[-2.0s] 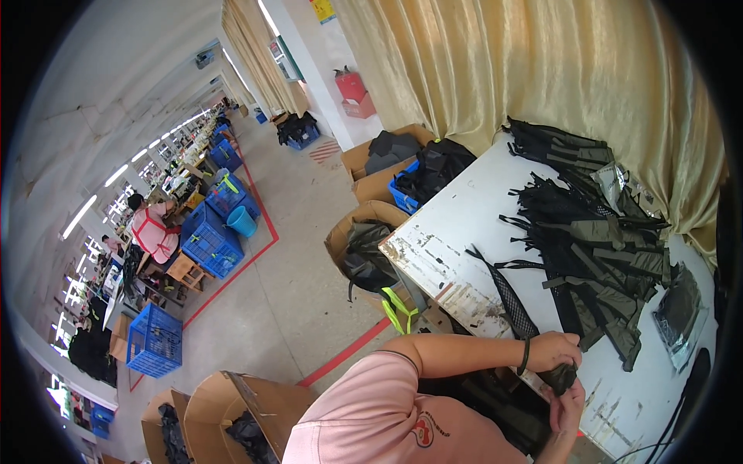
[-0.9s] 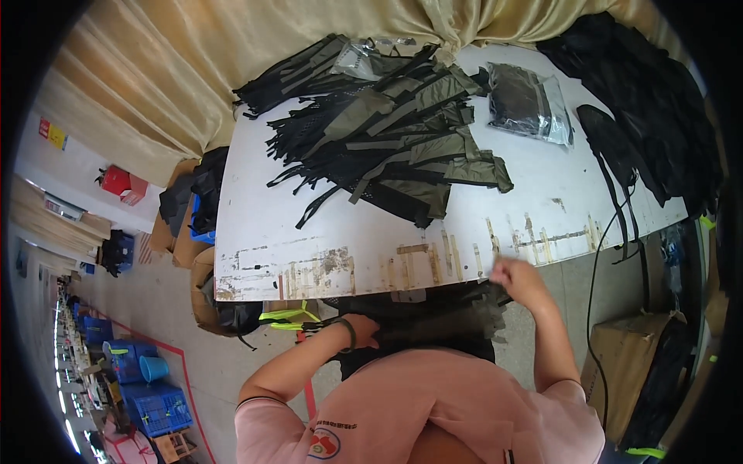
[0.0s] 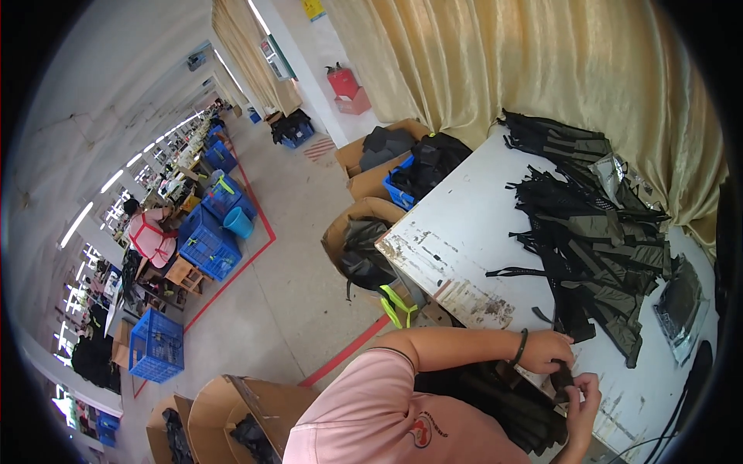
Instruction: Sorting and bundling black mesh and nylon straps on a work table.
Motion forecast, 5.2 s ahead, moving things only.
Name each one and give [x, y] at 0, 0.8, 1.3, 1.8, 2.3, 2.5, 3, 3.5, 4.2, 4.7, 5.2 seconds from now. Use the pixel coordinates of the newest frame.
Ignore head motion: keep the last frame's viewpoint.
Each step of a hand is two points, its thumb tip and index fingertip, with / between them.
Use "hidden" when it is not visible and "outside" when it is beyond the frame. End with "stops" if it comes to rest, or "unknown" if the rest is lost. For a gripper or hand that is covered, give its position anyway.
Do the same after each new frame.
olive nylon and black mesh strap: [560, 325] [555, 331] [546, 334] [547, 334] [552, 340] [562, 342] [558, 345] [551, 364] [548, 362] [587, 373] [496, 410]
left hand: [557, 371]/[567, 367] [563, 383]/[564, 368] [557, 385]/[559, 377] [569, 371]/[575, 367] [573, 385]/[581, 382] [571, 375]/[571, 365] [565, 368]/[567, 361] [566, 377]/[574, 365] [568, 379]/[576, 368] [534, 329]/[537, 318] [517, 347]/[528, 332]
right hand: [573, 389]/[579, 385] [581, 373]/[584, 368] [584, 373]/[580, 383] [566, 391]/[567, 376] [584, 381]/[587, 382] [602, 383]/[608, 375] [576, 358]/[583, 353] [597, 365]/[601, 364] [590, 370]/[595, 368] [642, 418]/[641, 420] [585, 376]/[590, 366]

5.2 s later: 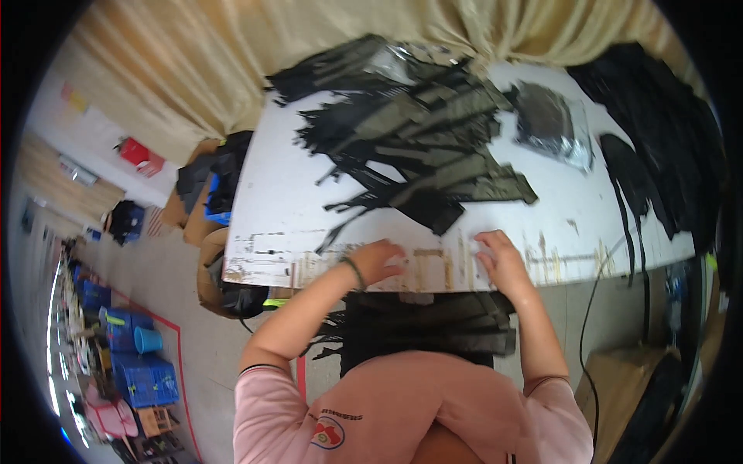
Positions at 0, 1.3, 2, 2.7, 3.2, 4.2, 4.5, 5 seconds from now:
olive nylon and black mesh strap: hidden [437, 215] [437, 215] [437, 215] [437, 215] [468, 220] [436, 243] [400, 271]
left hand: [400, 276]/[402, 256] [455, 264]/[444, 257] [452, 282]/[447, 275] [428, 256]/[435, 248] [445, 271]/[440, 270] [439, 284]/[440, 270] [429, 254]/[425, 232] [470, 274]/[466, 268]
right hand: [488, 256]/[485, 244] [461, 256]/[459, 245] [474, 255]/[477, 264] [456, 267]/[453, 266] [466, 265]/[467, 259] [542, 202]/[545, 189] [526, 254]/[523, 238] [477, 275]/[475, 259]

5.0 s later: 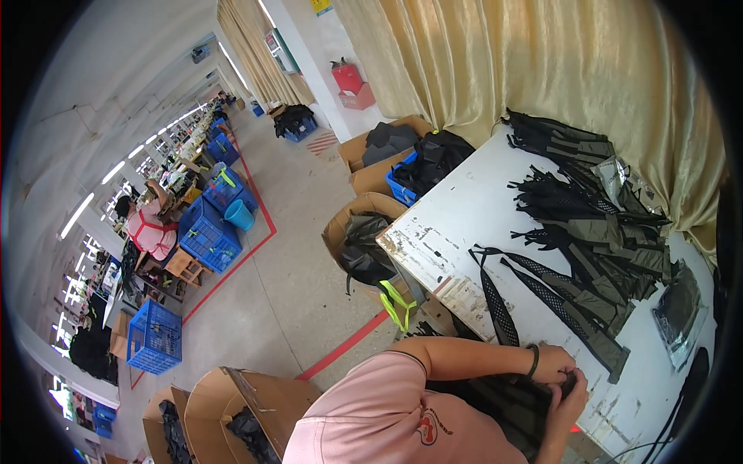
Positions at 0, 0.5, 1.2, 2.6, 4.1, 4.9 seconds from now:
olive nylon and black mesh strap: [510, 340] [510, 339] [501, 340] [508, 392] hidden hidden
olive nylon and black mesh strap: [569, 316] [569, 316] [569, 316] [569, 316] [503, 358] [501, 365]
left hand: [563, 381]/[564, 374] [556, 388]/[560, 377] [559, 385]/[558, 378] [471, 375]/[470, 362] [568, 385]/[567, 372] [569, 382]/[571, 376]
right hand: [570, 384]/[579, 371] [573, 381]/[573, 382] [578, 380]/[570, 383] [585, 426]/[584, 427] [583, 373]/[582, 373] [574, 392]/[571, 381]

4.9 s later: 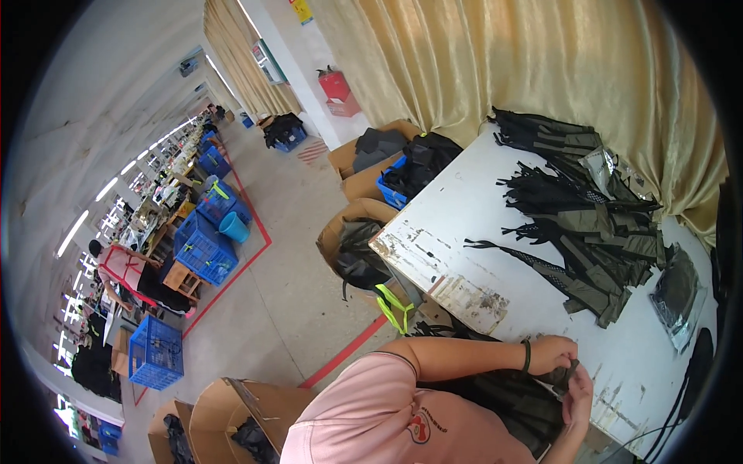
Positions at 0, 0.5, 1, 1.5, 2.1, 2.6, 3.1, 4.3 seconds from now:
olive nylon and black mesh strap: [499, 357] [507, 353] [523, 376] [510, 388] hidden hidden hidden hidden
olive nylon and black mesh strap: [560, 277] [560, 277] [560, 277] [560, 277] [554, 285] [526, 351] [522, 373] [508, 353]
left hand: [568, 367]/[570, 362] [561, 359]/[564, 356] [503, 372]/[499, 367] [467, 381]/[473, 368] [544, 334]/[556, 319] [567, 344]/[564, 338] [557, 368]/[555, 360] [561, 349]/[553, 354]
right hand: [574, 378]/[571, 367] [579, 362]/[580, 357] [585, 396]/[587, 400] [594, 374]/[603, 377] [591, 327]/[592, 324] [575, 352]/[586, 339] [580, 350]/[578, 355] [578, 362]/[581, 357]

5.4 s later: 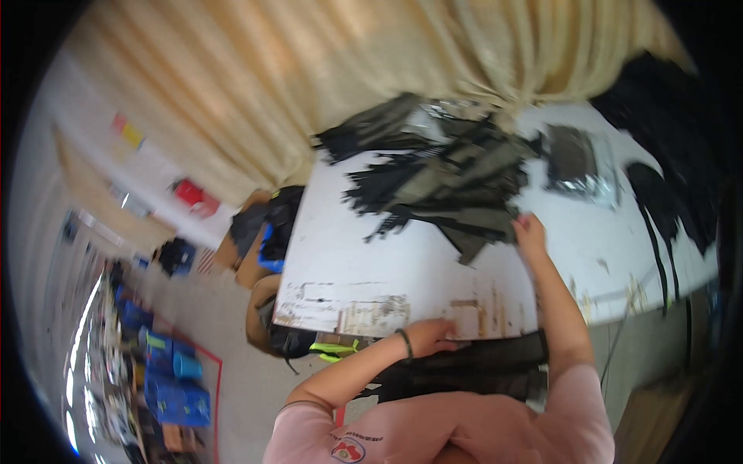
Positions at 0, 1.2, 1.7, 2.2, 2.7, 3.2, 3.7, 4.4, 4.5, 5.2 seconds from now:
olive nylon and black mesh strap: [453, 218] [427, 312] [421, 314] [428, 310] [421, 322] [423, 327] [426, 324] [471, 357] [465, 363] hidden
left hand: [452, 348]/[451, 333] [499, 322]/[491, 312] [480, 322]/[478, 314] [472, 313]/[477, 307] [476, 311]/[473, 316] [472, 310]/[469, 321] [475, 324]/[478, 315] [417, 386]/[408, 376] [425, 393]/[418, 383] [454, 304]/[456, 289]
right hand: [516, 226]/[523, 226] [507, 306]/[507, 302] [492, 302]/[489, 307] [496, 314]/[496, 310] [491, 313]/[491, 303] [512, 296]/[517, 291] [513, 287]/[520, 281] [535, 357]/[541, 353] [522, 325]/[529, 315] [460, 310]/[459, 292]

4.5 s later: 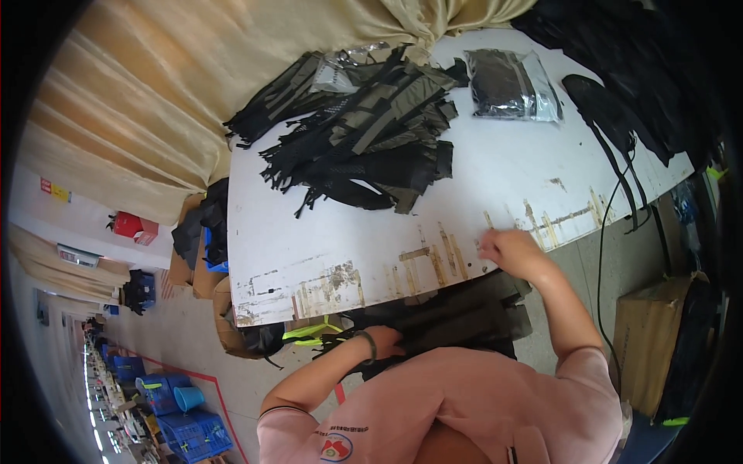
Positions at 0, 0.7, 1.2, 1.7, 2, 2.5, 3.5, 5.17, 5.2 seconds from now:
olive nylon and black mesh strap: hidden [347, 275] [361, 281] [359, 285] [360, 286] [355, 294] [355, 298] hidden hidden
left hand: [405, 355]/[394, 347] [403, 260]/[400, 244] [426, 251]/[412, 246] [427, 261]/[414, 258] [431, 279]/[423, 274] [424, 267]/[423, 262] [438, 271]/[428, 266] [434, 257]/[436, 243] [434, 254]/[435, 242]
right hand: [484, 264]/[488, 252] [410, 265]/[403, 246] [433, 251]/[412, 232] [430, 240]/[432, 239] [440, 244]/[446, 249] [437, 258]/[434, 258] [434, 256]/[436, 248] [452, 229]/[454, 241] [451, 235]/[453, 242]

